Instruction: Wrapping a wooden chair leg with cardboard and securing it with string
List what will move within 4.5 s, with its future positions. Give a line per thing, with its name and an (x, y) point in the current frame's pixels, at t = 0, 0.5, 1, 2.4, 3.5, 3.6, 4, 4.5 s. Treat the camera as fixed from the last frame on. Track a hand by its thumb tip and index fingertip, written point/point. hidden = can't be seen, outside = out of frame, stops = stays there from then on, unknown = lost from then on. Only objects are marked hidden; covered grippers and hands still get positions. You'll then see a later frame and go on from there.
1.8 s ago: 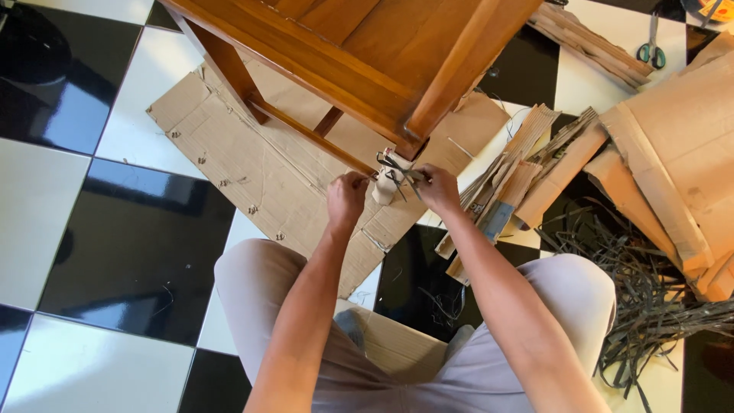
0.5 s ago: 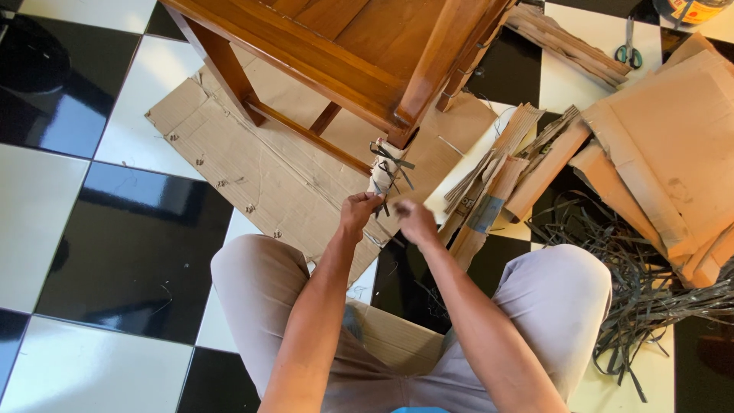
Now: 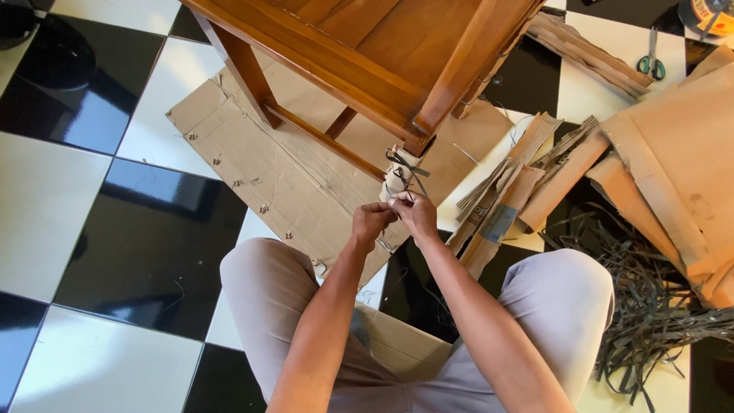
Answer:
left hand: (397, 213)/(395, 209) (385, 203)/(383, 205) (376, 187)/(384, 195) (389, 204)/(386, 199) (382, 195)/(384, 204) (382, 196)/(383, 207) (374, 188)/(374, 196) (365, 179)/(365, 186)
right hand: (390, 203)/(390, 197) (394, 204)/(389, 200) (391, 202)/(390, 199) (398, 206)/(391, 200) (397, 204)/(388, 201) (396, 205)/(388, 201) (394, 203)/(394, 195) (410, 200)/(402, 198)

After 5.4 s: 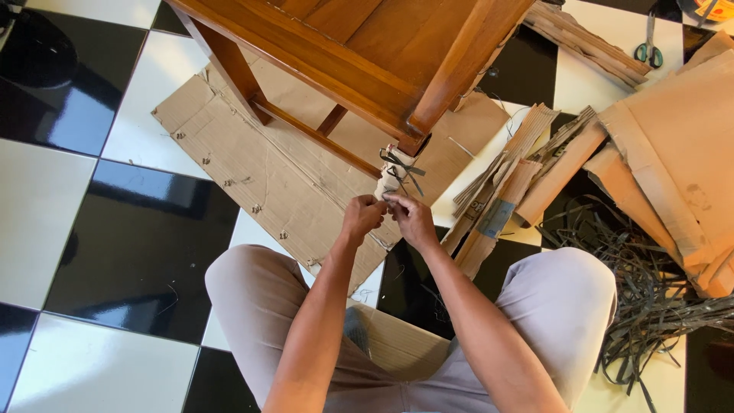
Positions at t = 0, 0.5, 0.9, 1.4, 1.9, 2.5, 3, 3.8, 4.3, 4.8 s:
left hand: (386, 205)/(385, 212) (382, 186)/(381, 195) (384, 191)/(383, 194) (384, 191)/(384, 197) (385, 195)/(382, 194) (375, 182)/(375, 185) (373, 178)/(372, 180) (407, 241)/(405, 239) (434, 270)/(432, 267) (447, 273)/(447, 273)
right hand: (393, 203)/(385, 195) (389, 200)/(383, 197) (390, 201)/(384, 200) (390, 200)/(386, 195) (389, 205)/(381, 196) (397, 204)/(396, 200) (402, 214)/(402, 212) (418, 253)/(416, 249) (458, 280)/(454, 274) (511, 274)/(526, 268)

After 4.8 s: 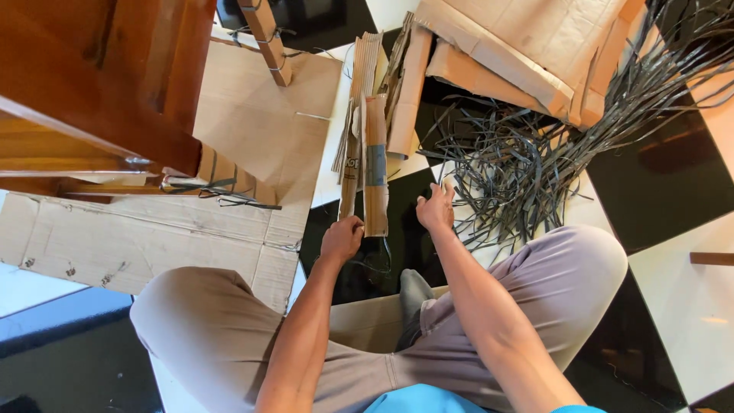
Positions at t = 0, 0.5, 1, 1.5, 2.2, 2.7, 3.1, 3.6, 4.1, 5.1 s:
black plastic string: hidden (445, 189) (348, 226) (329, 220) (296, 177) (276, 192) (268, 194) (278, 199) (289, 220) (279, 217)
left hand: (361, 230)/(363, 230) (360, 226)/(362, 226) (343, 206)/(350, 211) (326, 223)/(328, 216) (256, 216)/(255, 210) (263, 208)/(241, 186) (261, 209)/(257, 190) (266, 212)/(268, 213) (287, 214)/(288, 217) (294, 217)/(291, 218)
right hand: (420, 198)/(431, 186) (425, 197)/(428, 187) (348, 234)/(340, 227) (332, 220)/(326, 207) (321, 195)/(322, 195) (293, 163)/(295, 161) (312, 157)/(308, 157) (307, 201)/(305, 197) (294, 230)/(291, 230) (271, 217)/(269, 213)

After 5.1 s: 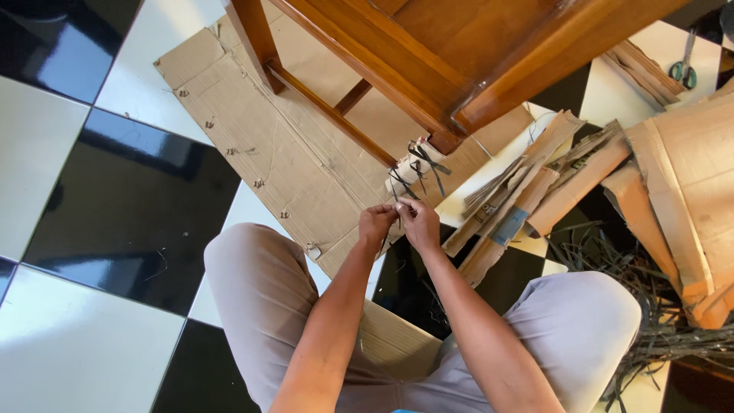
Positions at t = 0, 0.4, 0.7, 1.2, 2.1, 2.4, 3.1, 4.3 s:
black plastic string: (396, 206) (397, 205) (396, 200) (395, 198) (392, 193) (391, 188) (395, 189) (400, 192)
left hand: (400, 213)/(396, 211) (393, 217)/(393, 211) (390, 204)/(388, 207) (386, 192)/(393, 194) (389, 200)/(385, 201) (388, 196)/(384, 198) (380, 188)/(378, 195) (393, 195)/(397, 202)
right hand: (400, 206)/(398, 200) (401, 198)/(401, 198) (397, 203)/(394, 201) (398, 200)/(399, 205) (394, 200)/(394, 198) (402, 198)/(398, 193) (423, 196)/(419, 193) (400, 198)/(398, 192)

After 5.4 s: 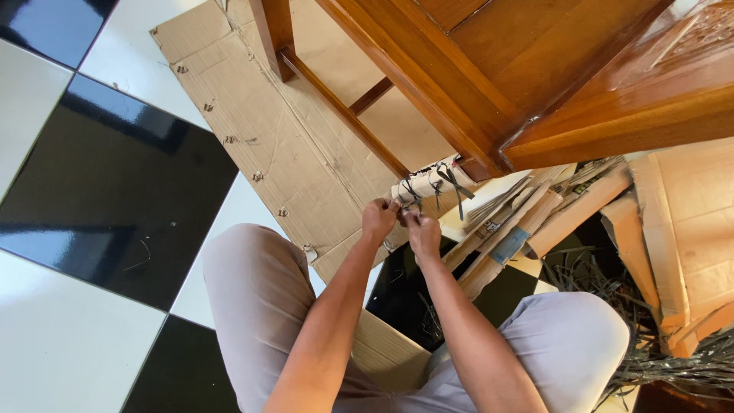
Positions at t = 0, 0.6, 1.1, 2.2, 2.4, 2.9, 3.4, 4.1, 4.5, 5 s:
wooden chair: (510, 71) (510, 71) (510, 71) (510, 71) (510, 71) (510, 71) (510, 71) (508, 45) (489, 36) (474, 21)
black plastic string: (400, 209) (403, 211) (400, 208) (402, 204) (401, 203) (439, 206) stops
left hand: (398, 205)/(397, 211) (399, 210)/(397, 210) (395, 208)/(393, 207) (392, 184)/(392, 188) (391, 184)/(390, 186) (370, 151)/(372, 153) (333, 66)/(347, 67) (319, 36)/(351, 50) (327, 28)/(358, 42) (368, 65)/(383, 64)
right hand: (407, 214)/(405, 220) (406, 216)/(402, 209) (402, 217)/(395, 209) (410, 228)/(410, 223) (409, 234)/(407, 226) (444, 218)/(440, 209) (533, 197)/(563, 144) (480, 176)/(564, 136) (502, 160)/(581, 115) (562, 130)/(584, 98)

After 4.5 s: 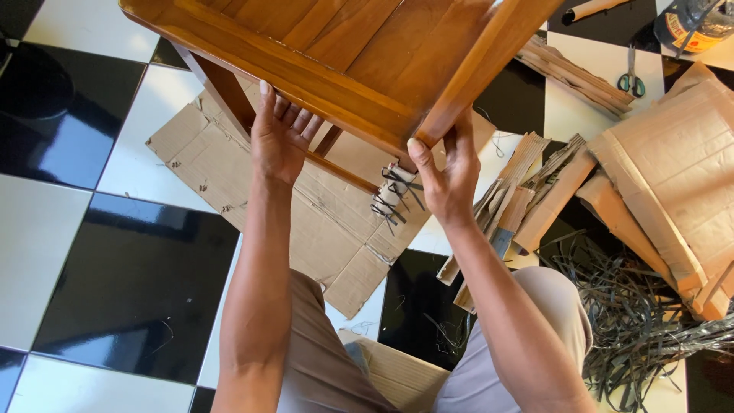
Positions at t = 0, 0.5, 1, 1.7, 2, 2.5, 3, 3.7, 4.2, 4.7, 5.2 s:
wooden chair: (361, 57) (357, 50) (365, 68) (365, 72) (365, 78) (383, 95) (374, 100) stops
folded cardboard strip: (482, 224) (482, 224) (482, 224) (482, 224) (482, 224) (482, 224) (482, 224) (484, 223) (431, 254) (403, 241) (354, 223)
left hand: (261, 85)/(292, 89) (302, 103)/(316, 99) (334, 149)/(327, 135) (318, 145)/(326, 136) (326, 153)/(331, 144) (363, 174)/(359, 162) (458, 217)/(455, 216) (451, 262)/(447, 255) (425, 251)/(418, 241) (405, 250)/(398, 240) (378, 234)/(368, 234)
right hand: (408, 139)/(456, 91) (461, 106)/(470, 79) (493, 108)/(492, 90) (486, 122)/(485, 117) (496, 122)/(491, 129) (546, 134)/(523, 153) (494, 226)/(487, 232) (466, 248)/(471, 242) (406, 294)/(402, 275) (397, 292)/(392, 273) (400, 241)/(394, 217)

